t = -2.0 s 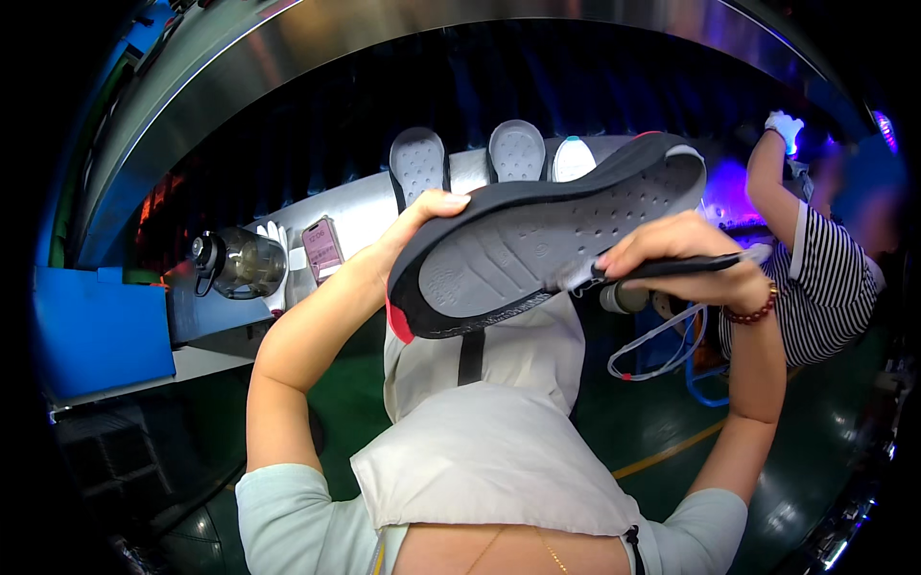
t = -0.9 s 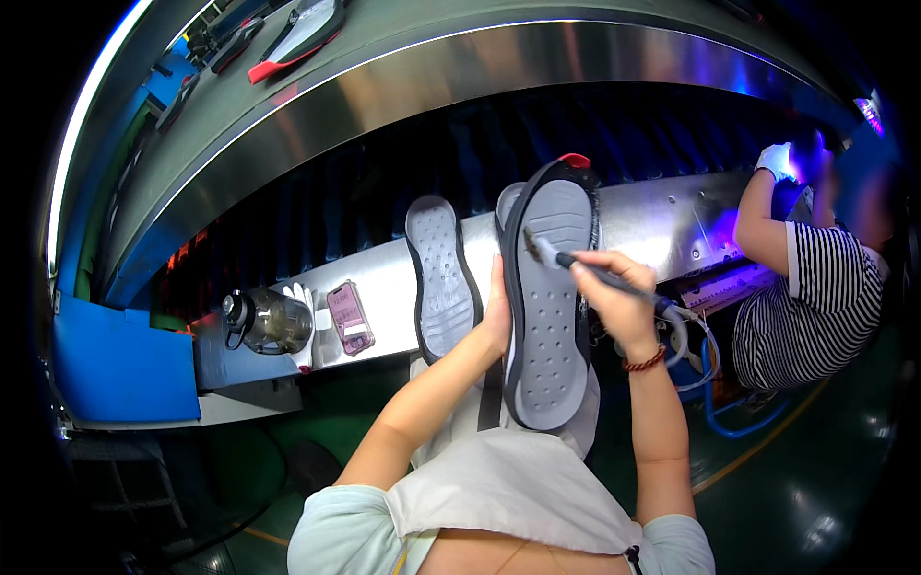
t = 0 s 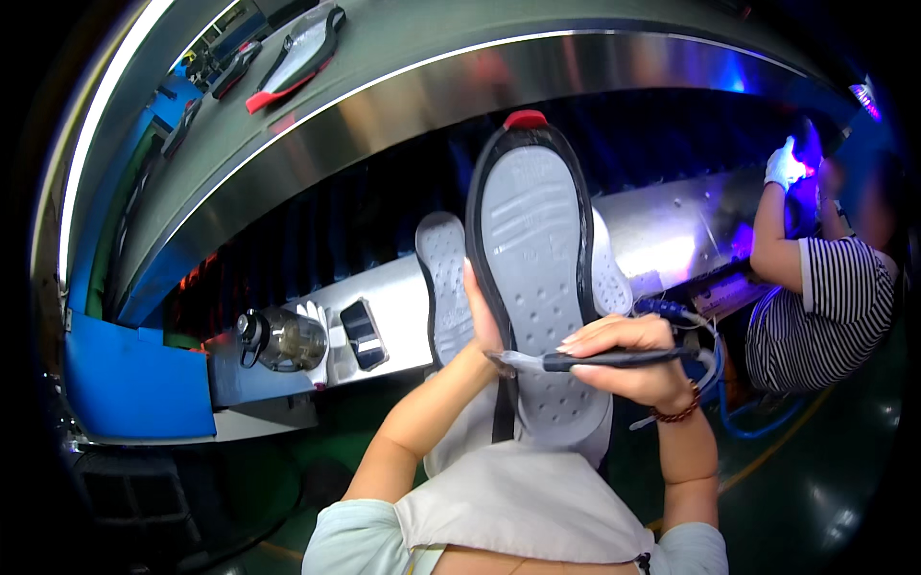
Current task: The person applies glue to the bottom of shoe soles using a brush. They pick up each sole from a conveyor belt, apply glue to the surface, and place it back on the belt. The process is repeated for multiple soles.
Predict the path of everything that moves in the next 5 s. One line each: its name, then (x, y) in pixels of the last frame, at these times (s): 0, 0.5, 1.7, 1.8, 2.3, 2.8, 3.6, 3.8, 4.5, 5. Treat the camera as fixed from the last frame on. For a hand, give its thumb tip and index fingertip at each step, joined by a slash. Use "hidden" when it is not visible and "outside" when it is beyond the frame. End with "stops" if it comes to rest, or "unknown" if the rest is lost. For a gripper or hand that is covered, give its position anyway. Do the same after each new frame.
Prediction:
black-handled glue brush: (590, 361) (610, 368) (628, 369) (621, 375) (650, 342) (685, 309) (679, 227) (636, 286) (651, 275) (635, 255)
gray and black shoe sole with red tip: (537, 280) (493, 227) (585, 291) (586, 307) (559, 323) (540, 309) (561, 290) (564, 289) outside outside
left hand: (467, 257)/(544, 245) (406, 225)/(495, 176) (544, 263)/(569, 281) (563, 276)/(575, 297) (532, 278)/(547, 303) (459, 280)/(483, 293) (507, 267)/(536, 275) (523, 264)/(549, 276) outside outside
right hand: (583, 370)/(576, 349) (601, 377)/(596, 363) (618, 387)/(609, 374) (615, 393)/(605, 384) (644, 359)/(636, 349) (680, 326)/(678, 311) (667, 230)/(664, 221) (613, 285)/(618, 269) (656, 279)/(654, 271) (612, 275)/(614, 266)

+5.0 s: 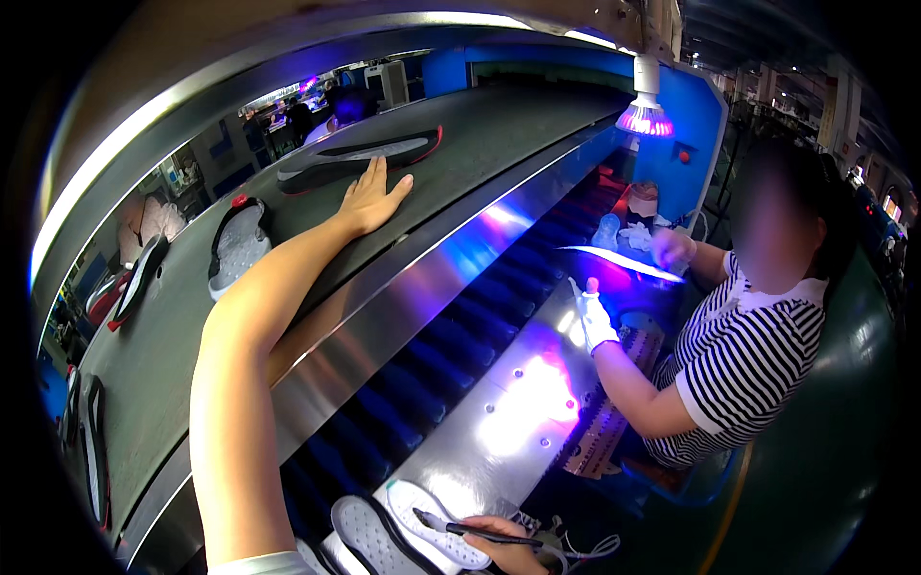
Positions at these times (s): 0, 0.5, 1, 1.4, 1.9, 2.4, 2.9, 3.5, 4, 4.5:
black-handled glue brush: (475, 530) (476, 513) (467, 539) (484, 533) (493, 510) (379, 565) outside outside outside outside
gray and black shoe sole with red tip: (360, 158) (378, 164) (369, 220) (267, 416) (287, 574) outside outside outside outside outside
left hand: (409, 179)/(377, 157) (430, 182)/(402, 165) (396, 290)/(372, 251) (276, 414)/(300, 387) outside outside/(340, 559) outside/(323, 550) outside/(318, 561) outside/(256, 552) outside/(232, 555)
right hand: (461, 563)/(459, 553) (464, 547)/(462, 537) (458, 546)/(455, 534) (473, 541)/(470, 528) (478, 515)/(474, 504) (375, 571)/(364, 559) outside outside outside outside

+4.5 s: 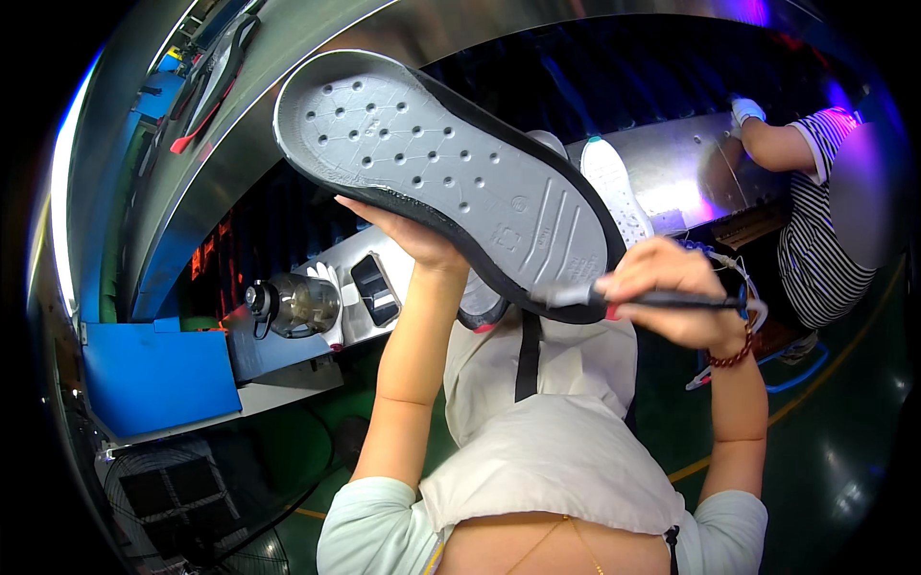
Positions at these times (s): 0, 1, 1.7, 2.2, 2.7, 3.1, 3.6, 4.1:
black-handled glue brush: (636, 298) (604, 291) (608, 285) (622, 282) (659, 303) (673, 323) (702, 290) (640, 203)
gray and black shoe sole with red tip: (453, 187) (503, 122) (526, 118) (592, 183) (602, 263) (592, 286) (557, 254) (571, 230)
left hand: (341, 204)/(388, 137) (408, 214)/(467, 167) (426, 183)/(486, 141) (501, 162)/(553, 168) (534, 234)/(574, 242) (512, 267)/(547, 269) (447, 231)/(498, 231) (494, 199)/(574, 189)
right hand: (623, 313)/(614, 295) (596, 313)/(592, 285) (598, 298)/(584, 281) (621, 306)/(607, 289) (650, 319)/(636, 310) (658, 339)/(642, 333) (693, 316)/(685, 287) (629, 204)/(621, 191)

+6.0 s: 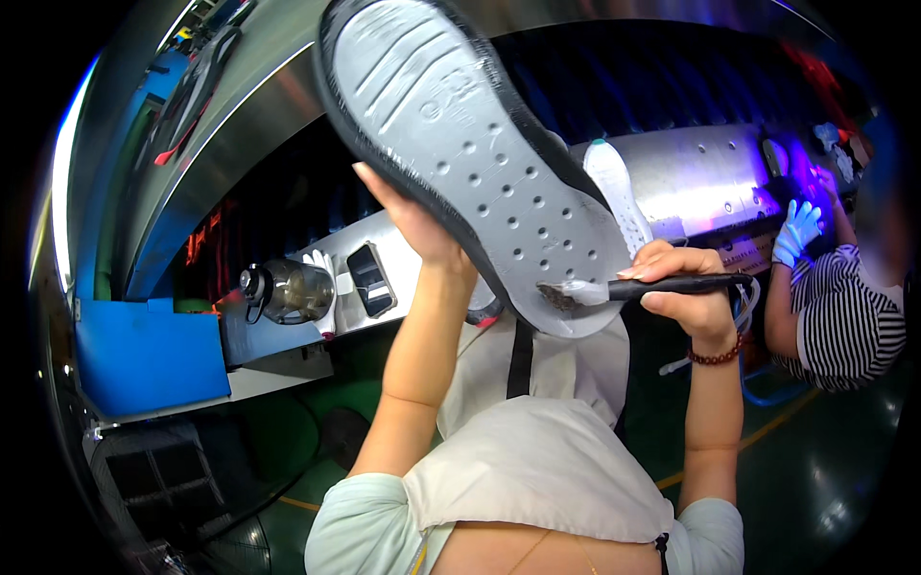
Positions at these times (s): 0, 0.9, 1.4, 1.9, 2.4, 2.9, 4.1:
black-handled glue brush: (640, 287) (648, 349) (666, 327) (698, 290) (653, 237) (594, 271) (729, 323)
gray and black shoe sole with red tip: (475, 161) (582, 269) (558, 278) (549, 277) (573, 247) (555, 236) hidden
left hand: (365, 185)/(456, 115) (559, 232)/(576, 261) (510, 243)/(531, 268) (453, 254)/(484, 266) (511, 237)/(545, 242) (510, 220)/(551, 234) (739, 71)/(763, 118)
right hand: (644, 306)/(639, 281) (638, 363)/(625, 358) (653, 344)/(646, 333) (692, 307)/(685, 291) (656, 238)/(646, 225) (586, 273)/(590, 252) (758, 333)/(739, 322)

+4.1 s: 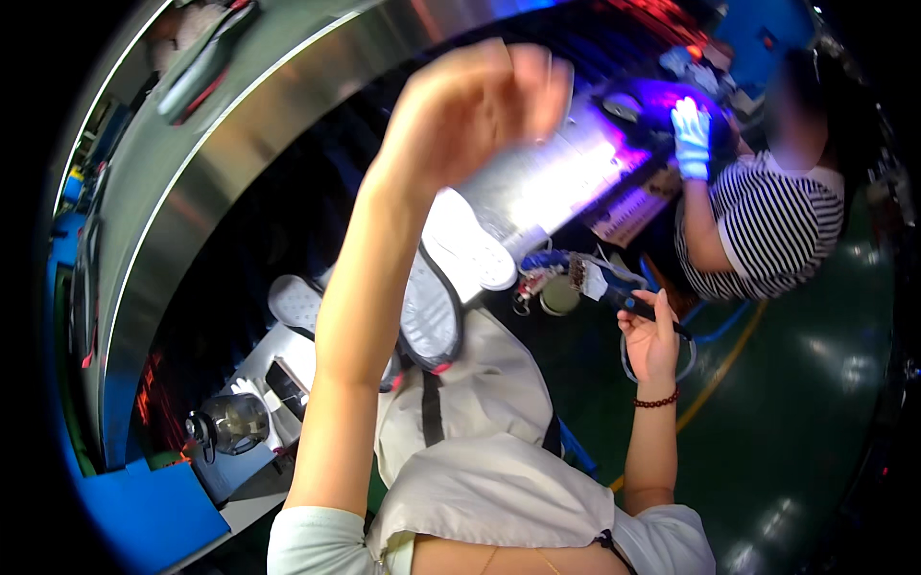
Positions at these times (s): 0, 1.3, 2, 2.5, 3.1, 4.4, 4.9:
left hand: (478, 52)/(528, 84) (571, 336)/(568, 295) (559, 323)/(577, 286) (423, 377)/(424, 360) (406, 399)/(416, 389) (312, 559)/(311, 546) (305, 526)/(321, 530)
right hand: (665, 294)/(638, 294) (585, 316)/(600, 308) (580, 301)/(581, 303) (559, 319)/(561, 315) (319, 321)/(328, 314) (339, 563)/(343, 551) (460, 571)/outside

